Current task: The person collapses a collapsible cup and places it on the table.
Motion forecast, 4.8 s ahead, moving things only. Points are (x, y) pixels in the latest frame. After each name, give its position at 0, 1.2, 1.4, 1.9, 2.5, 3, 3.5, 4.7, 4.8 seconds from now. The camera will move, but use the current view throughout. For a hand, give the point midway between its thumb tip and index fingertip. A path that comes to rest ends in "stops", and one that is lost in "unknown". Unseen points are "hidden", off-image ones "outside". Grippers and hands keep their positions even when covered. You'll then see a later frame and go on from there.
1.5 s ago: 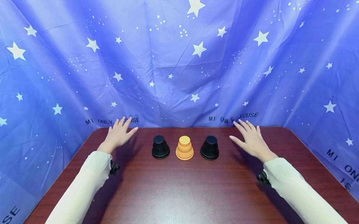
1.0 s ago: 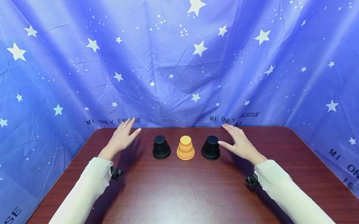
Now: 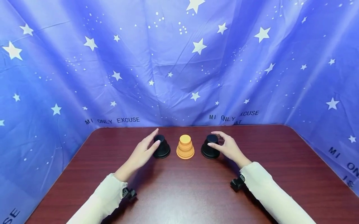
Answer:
black collapsible cup: (211, 146) (201, 148) (197, 149) (191, 151) stops
left hand: (160, 136) (178, 144) (179, 143) (186, 140) (187, 143) stops
right hand: (213, 139) (203, 145) (199, 148) (193, 154) (191, 156) (191, 158) (199, 142) (195, 146) (195, 145)

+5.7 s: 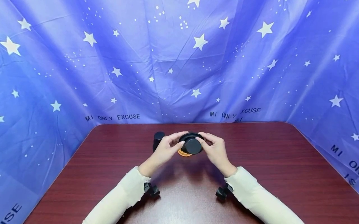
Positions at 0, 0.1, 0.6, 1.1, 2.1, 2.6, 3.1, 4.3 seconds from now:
black collapsible cup: (191, 144) (191, 144) (189, 153) (191, 149) (190, 152) (189, 150) (189, 145) (190, 143)
right hand: (199, 137) (199, 138) (192, 146) (195, 142) (193, 146) (194, 145) (198, 139) (198, 137)

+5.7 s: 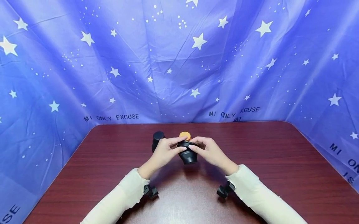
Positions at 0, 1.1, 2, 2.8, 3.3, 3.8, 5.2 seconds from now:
black collapsible cup: (187, 152) (188, 148) (189, 150) (188, 149) (189, 148) (187, 146) (189, 143)
right hand: (191, 146) (196, 142) (195, 143) (195, 142) (194, 142) (195, 145) (195, 141)

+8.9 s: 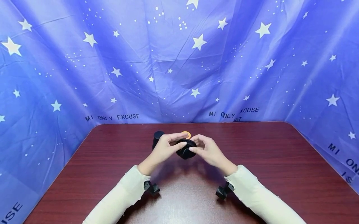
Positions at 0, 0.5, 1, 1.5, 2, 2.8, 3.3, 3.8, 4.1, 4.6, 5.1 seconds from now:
black collapsible cup: (186, 148) (187, 142) (187, 143) (186, 148) (187, 150) (189, 142) (189, 142) (189, 147) (189, 148) (191, 141) (189, 142)
left hand: (189, 139) (189, 136) (188, 137) (190, 142) (192, 146) (189, 137) (188, 138) (190, 141) (191, 143) (190, 136) (188, 137)
right hand: (191, 146) (195, 140) (194, 141) (191, 146) (193, 150) (197, 141) (196, 142) (193, 145) (193, 146) (198, 140) (197, 141)

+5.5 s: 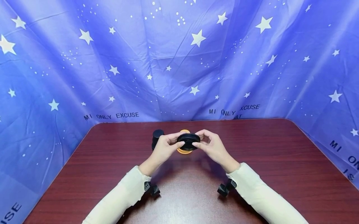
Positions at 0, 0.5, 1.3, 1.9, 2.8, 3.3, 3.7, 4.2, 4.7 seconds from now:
black collapsible cup: (188, 141) (191, 142) (191, 142) (198, 142) (222, 143) stops
right hand: (196, 141) (196, 144) (197, 140) (200, 143) (224, 142) stops

